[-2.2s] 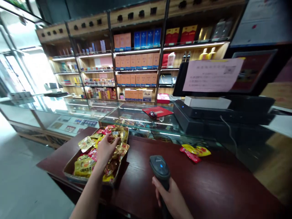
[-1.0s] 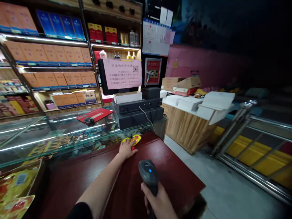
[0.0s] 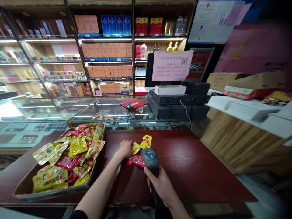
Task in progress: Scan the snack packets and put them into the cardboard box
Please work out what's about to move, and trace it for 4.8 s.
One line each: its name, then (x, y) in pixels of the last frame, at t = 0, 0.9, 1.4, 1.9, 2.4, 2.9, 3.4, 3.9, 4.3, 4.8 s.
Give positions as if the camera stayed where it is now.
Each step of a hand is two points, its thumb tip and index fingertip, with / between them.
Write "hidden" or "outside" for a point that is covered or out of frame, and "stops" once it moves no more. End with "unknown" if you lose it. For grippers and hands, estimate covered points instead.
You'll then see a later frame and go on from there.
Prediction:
handheld barcode scanner: (151, 163) (139, 158) (139, 159) (122, 156) (147, 158) (162, 163) (150, 165) (147, 165) (147, 165) (139, 160)
yellow snack packet: (135, 148) (129, 145) (125, 143) (71, 149) (77, 145) stops
red snack packet: (136, 161) (136, 161) (136, 161) (136, 161) (136, 161) (142, 161) (135, 161) (135, 150) (135, 151) (103, 149)
left hand: (133, 150)/(133, 144) (131, 146)/(129, 143) (127, 144)/(124, 141) (72, 139)/(67, 135) (130, 153)/(128, 146) (143, 165)/(137, 151) (136, 148)/(133, 149) (141, 155)/(137, 148) (140, 156)/(138, 150) (109, 146)/(104, 138)
right hand: (144, 166)/(147, 168) (131, 162)/(134, 164) (130, 164)/(133, 166) (114, 163)/(120, 167) (139, 161)/(142, 165) (154, 165)/(155, 170) (143, 168)/(145, 170) (140, 170)/(143, 172) (140, 169)/(142, 172) (131, 167)/(135, 170)

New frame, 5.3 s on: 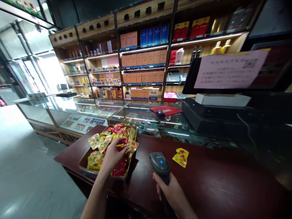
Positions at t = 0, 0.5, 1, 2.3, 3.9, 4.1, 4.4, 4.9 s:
handheld barcode scanner: (161, 167) (222, 189) (219, 189) (194, 190) (69, 213) (81, 205) (96, 194) (116, 181)
shallow cardboard box: (109, 154) (109, 154) (109, 154) (109, 154) (106, 157) (109, 155) (113, 155) (156, 174)
red snack packet: (120, 165) (120, 165) (120, 165) (120, 165) (115, 163) (119, 163) (119, 166) (141, 183)
yellow snack packet: (181, 157) (184, 155) (180, 161) (159, 145) (113, 141) (115, 140) (116, 142) (153, 155)
pile of red and yellow snack packets: (109, 148) (109, 148) (109, 148) (109, 148) (107, 151) (110, 150) (115, 151) (155, 168)
left hand: (130, 147)/(127, 141) (189, 163)/(184, 154) (185, 165)/(182, 161) (162, 150)/(157, 145) (82, 209)/(92, 196) unknown
right hand: (153, 172)/(156, 177) (212, 188)/(210, 195) (209, 188)/(205, 193) (186, 193)/(187, 199) (136, 145)/(134, 142) (133, 139)/(132, 138) (138, 144)/(139, 146) (184, 190)/(183, 191)

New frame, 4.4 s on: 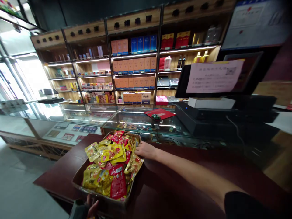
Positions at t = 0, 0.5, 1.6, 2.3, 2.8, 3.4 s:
handheld barcode scanner: outside (116, 203) hidden (142, 163) (149, 171) (156, 176)
shallow cardboard box: (110, 169) (160, 186) (183, 147) (192, 154) (207, 151) (236, 154)
red snack packet: (118, 181) (147, 200) hidden hidden hidden hidden
yellow snack packet: (113, 152) (156, 164) hidden hidden hidden hidden
pile of red and yellow snack packets: (112, 164) (159, 179) hidden (146, 144) stops
right hand: (137, 153)/(138, 154) (192, 201)/(191, 202) (178, 119)/(190, 122) (215, 147)/(208, 149) (242, 153)/(227, 155) (289, 166)/(266, 162)

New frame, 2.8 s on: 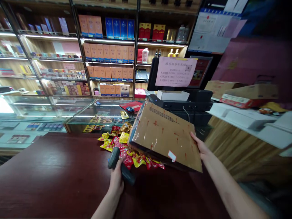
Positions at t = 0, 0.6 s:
handheld barcode scanner: (116, 162) (121, 166)
shallow cardboard box: (165, 136) (182, 135)
left hand: (124, 156)/(122, 156) (128, 162)/(126, 158)
right hand: (188, 135)/(179, 138) (211, 140)/(201, 139)

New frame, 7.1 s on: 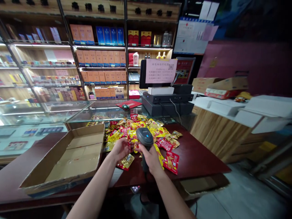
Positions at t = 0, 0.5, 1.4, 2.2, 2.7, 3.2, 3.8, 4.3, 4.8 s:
handheld barcode scanner: (145, 141) (144, 139) (131, 143) (134, 148) (140, 140) (130, 153) (131, 153) (119, 151) (106, 146)
red snack packet: (129, 144) (129, 128) hidden hidden (129, 139) (125, 129) (127, 130) (115, 129) (92, 157)
left hand: (131, 140)/(132, 139) (134, 131)/(133, 135) (129, 139)/(136, 140) (129, 135)/(134, 137) (130, 134)/(132, 136) (127, 130)/(123, 129) (129, 132)/(126, 130) (117, 129)/(114, 128) (98, 130)/(96, 129)
right hand: (138, 143)/(137, 139) (137, 143)/(138, 144) (133, 152)/(134, 140) (132, 131)/(133, 123) (138, 148)/(141, 141) (127, 161)/(127, 154) (125, 160)/(126, 156) (114, 158)/(116, 153) (101, 152)/(102, 148)

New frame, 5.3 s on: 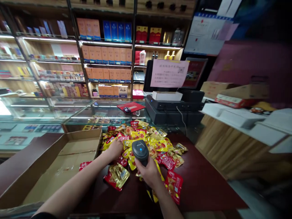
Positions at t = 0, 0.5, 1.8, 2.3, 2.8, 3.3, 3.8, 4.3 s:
handheld barcode scanner: (141, 153) (140, 150) (126, 152) (122, 152) (137, 149) (147, 148) (141, 145) (134, 141)
red snack packet: (121, 141) (125, 142) (121, 129) (77, 139) (80, 159) stops
red snack packet: hidden hidden hidden hidden (122, 141) (127, 139) (125, 133) (125, 129)
left hand: (119, 152)/(122, 152) (122, 141)/(122, 142) (120, 129)/(116, 128) (75, 137)/(72, 134) (117, 136)/(116, 135) (124, 142)/(126, 139) (127, 134)/(123, 131) (130, 134)/(125, 130)
right hand: (135, 159)/(137, 156) (135, 155)/(136, 154) (120, 159)/(121, 157) (115, 159)/(118, 160) (130, 154)/(134, 158) (140, 151)/(142, 153) (135, 150)/(137, 152) (128, 145)/(129, 147)

